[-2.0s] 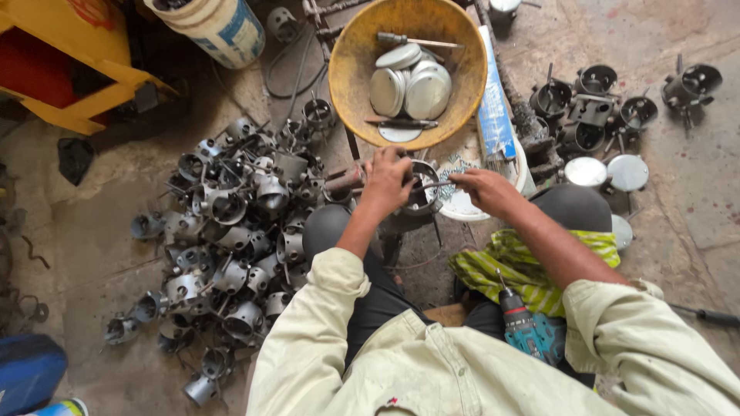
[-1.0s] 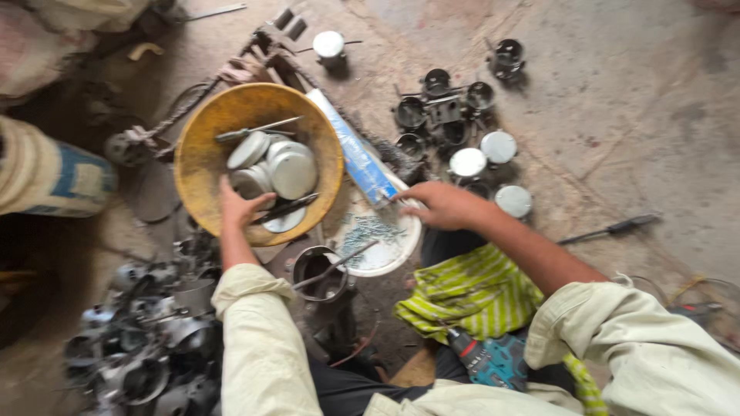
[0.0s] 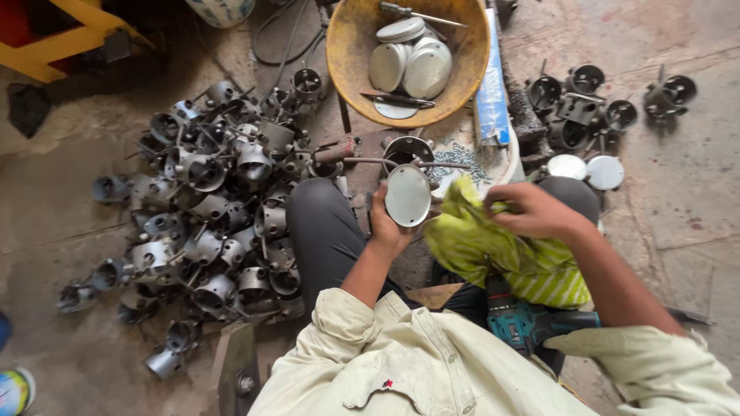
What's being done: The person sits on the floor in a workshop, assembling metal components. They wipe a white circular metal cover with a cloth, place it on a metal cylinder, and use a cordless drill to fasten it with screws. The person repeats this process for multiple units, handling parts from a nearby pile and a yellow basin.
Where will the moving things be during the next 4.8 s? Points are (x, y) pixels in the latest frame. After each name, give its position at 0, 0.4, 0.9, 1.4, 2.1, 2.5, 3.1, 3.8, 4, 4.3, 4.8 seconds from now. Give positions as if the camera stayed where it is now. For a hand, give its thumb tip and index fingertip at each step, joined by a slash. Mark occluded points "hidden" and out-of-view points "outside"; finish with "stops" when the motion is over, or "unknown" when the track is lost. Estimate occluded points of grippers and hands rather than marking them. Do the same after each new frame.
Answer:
white round metal cover: (407, 195) (449, 190) (461, 194) (465, 200) (479, 210) (461, 225) (388, 166) (385, 151) (389, 165) (394, 166) (395, 160)
green striped cloth: (497, 248) (527, 237) (542, 237) (542, 236) (546, 236) (537, 239) (532, 252) (534, 244) stops
left hand: (380, 182)/(418, 172) (435, 178)/(475, 178) (448, 177)/(478, 174) (452, 175)/(481, 177) (457, 187)/(473, 166) (448, 183)/(486, 180) (375, 154)/(375, 149) (388, 158)/(363, 160) (393, 170)/(357, 132) (408, 196)/(380, 132) (409, 190)/(381, 130)
right hand: (502, 221)/(491, 211) (452, 241)/(453, 195) (457, 215)/(483, 159) (465, 227)/(477, 171) (516, 173)/(525, 164) (462, 247)/(457, 199) (489, 184)/(497, 164) (456, 153)/(453, 147) (446, 173)/(446, 168) (449, 176)/(447, 173) (485, 158)/(479, 153)

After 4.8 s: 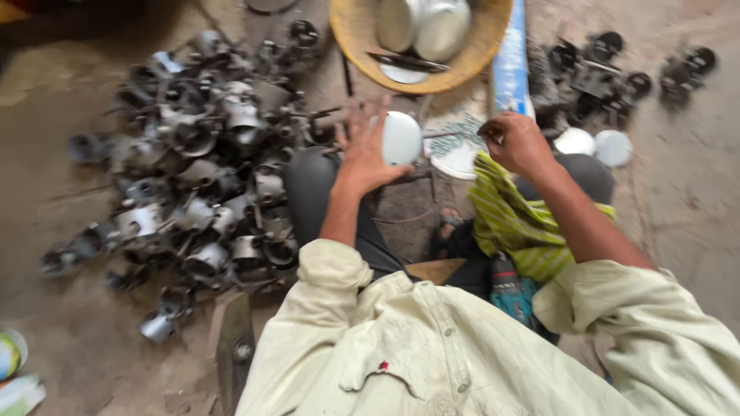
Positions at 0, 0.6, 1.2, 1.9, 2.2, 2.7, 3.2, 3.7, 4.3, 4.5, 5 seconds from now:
teal cordless drill: (512, 296) (512, 296) (512, 296) (512, 296) (512, 296) (512, 296) (512, 296) (524, 316) (592, 264) (522, 239) (496, 225)
small silver screw: hidden hidden hidden hidden hidden hidden (471, 246) (451, 223) (421, 190) (409, 177) (420, 178)
left hand: (409, 171)/(383, 104) (497, 249)/(496, 239) (505, 270)/(505, 249) (475, 231)/(485, 231) (476, 231)/(483, 229) (472, 235)/(481, 230) (466, 245)/(476, 239) (463, 226)/(468, 221) (435, 175)/(439, 174) (423, 170)/(430, 169) (406, 167)/(413, 163)
right hand: (490, 139)/(483, 133) (508, 236)/(498, 229) (523, 255)/(510, 246) (523, 268)/(514, 256) (526, 251)/(528, 240) (497, 267)/(480, 249) (489, 265)/(482, 249) (538, 345)/(510, 287) (544, 301)/(557, 246) (482, 266)/(484, 243) (469, 260)/(461, 241)

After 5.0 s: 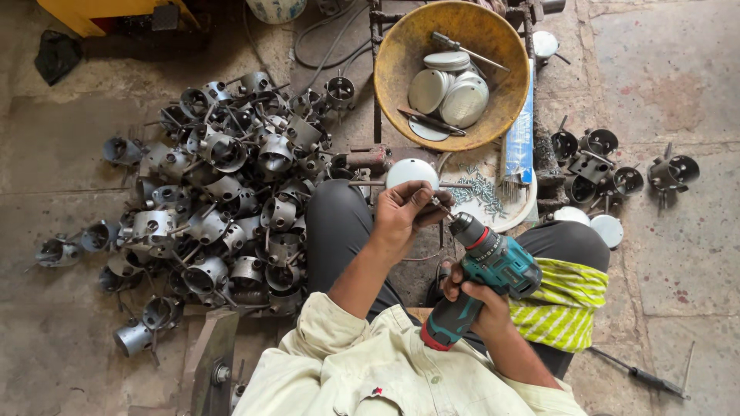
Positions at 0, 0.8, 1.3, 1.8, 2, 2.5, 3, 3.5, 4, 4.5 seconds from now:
white round metal cover: (412, 179) (412, 179) (425, 200) stops
teal cordless drill: (495, 262) (497, 259) (517, 263) (497, 267) (480, 256) (468, 247) (470, 237) (473, 216) (484, 209) (493, 205)
small silver screw: (437, 202) (442, 203) (468, 200) (453, 203) (437, 193) (426, 190) (427, 189) hidden hidden hidden
left hand: (426, 189)/(433, 188) (425, 186)/(428, 185) (435, 229)/(418, 171) (433, 222)/(411, 180) (433, 221)/(409, 181) (434, 224)/(417, 182) stops
right hand: (467, 289)/(461, 271) (463, 276)/(466, 255) (482, 274)/(491, 256) (470, 277)/(484, 253) (460, 267)/(476, 229) (450, 264)/(465, 222) (459, 260)/(471, 213) (468, 244)/(468, 196) (474, 237)/(475, 197) (483, 234)/(480, 200)

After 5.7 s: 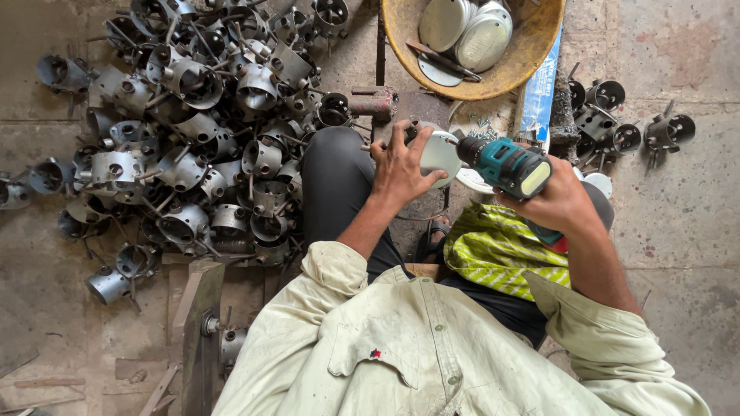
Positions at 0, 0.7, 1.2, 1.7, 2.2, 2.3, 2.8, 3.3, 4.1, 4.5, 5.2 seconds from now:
white round metal cover: (437, 158) (436, 157) (434, 156) (429, 148) (427, 146) (427, 145) (428, 144) stops
teal cordless drill: (509, 165) (495, 174) (489, 169) (469, 95) (465, 93) (463, 91) (532, 75) (621, 244) (600, 243) (494, 251) (492, 268)
small silver screw: hidden hidden hidden (428, 126) (423, 125) (424, 124) (447, 134) stops
left hand: (444, 178)/(430, 129) (444, 177)/(429, 127) (444, 175)/(427, 126) (439, 164)/(419, 118) (439, 160)/(418, 116) (438, 160)/(418, 117) (440, 158)/(415, 112) (476, 198)/(490, 187) (484, 206)/(491, 198) (393, 163)/(396, 165) (427, 198)/(433, 204)
right hand: (497, 201)/(500, 161) (496, 206)/(494, 151) (500, 201)/(484, 140) (483, 130)/(484, 99) (481, 123)/(480, 91) (482, 122)/(485, 91) (522, 120)/(523, 70) (594, 260)/(591, 236) (562, 258)/(565, 237) (473, 279)/(481, 249) (466, 291)/(476, 266)

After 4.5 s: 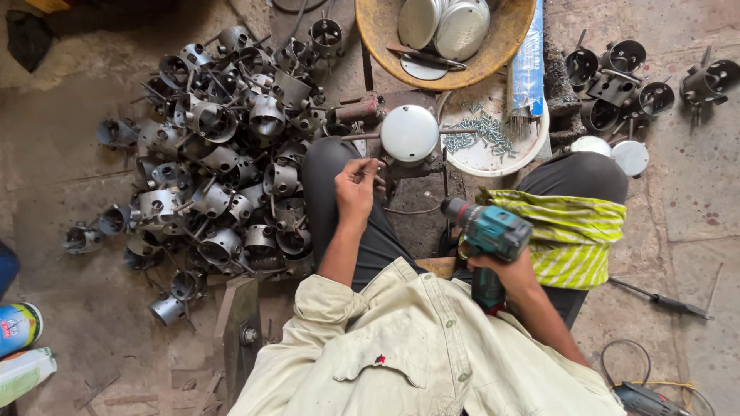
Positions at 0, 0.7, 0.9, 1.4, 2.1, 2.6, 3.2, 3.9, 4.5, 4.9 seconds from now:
white round metal cover: (409, 133) (409, 133) (409, 133) (409, 133) (410, 146) (416, 155) (418, 157) (417, 157) stops
teal cordless drill: (491, 231) (487, 247) (491, 248) (470, 268) (532, 221) (478, 242) (466, 235) (463, 190) (456, 154) (450, 149)
small silver screw: hidden (415, 194) (416, 197) (423, 206) (471, 165) (427, 188) (421, 185) hidden hidden hidden
left hand: (375, 160)/(380, 162) (407, 187)/(416, 192) (409, 188)/(420, 194) (417, 198)/(429, 204) (407, 160)/(385, 132) (413, 170)/(395, 138) stops
right hand: (474, 261)/(479, 230) (465, 274)/(470, 247) (463, 274)/(466, 250) (460, 283)/(469, 237) (504, 242)/(512, 220) (467, 260)/(472, 216) (461, 253)/(461, 208) (485, 211)/(459, 171) (479, 179)/(472, 146) (475, 176)/(472, 149)

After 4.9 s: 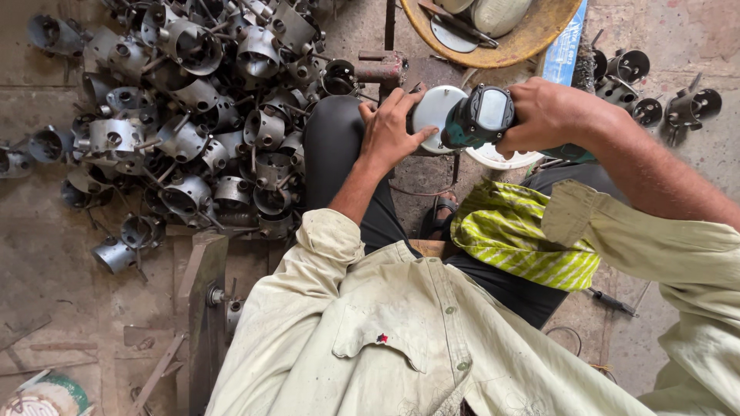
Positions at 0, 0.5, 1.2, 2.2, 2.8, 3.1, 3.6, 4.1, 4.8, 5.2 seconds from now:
teal cordless drill: (482, 118) (484, 135) (480, 131) (470, 120) (454, 110) (462, 108) stops
right hand: (504, 153)/(504, 122) (506, 163)/(502, 130) (502, 156)/(499, 129) (501, 138)/(487, 119) (494, 130)/(481, 109) (501, 132)/(491, 111) stops

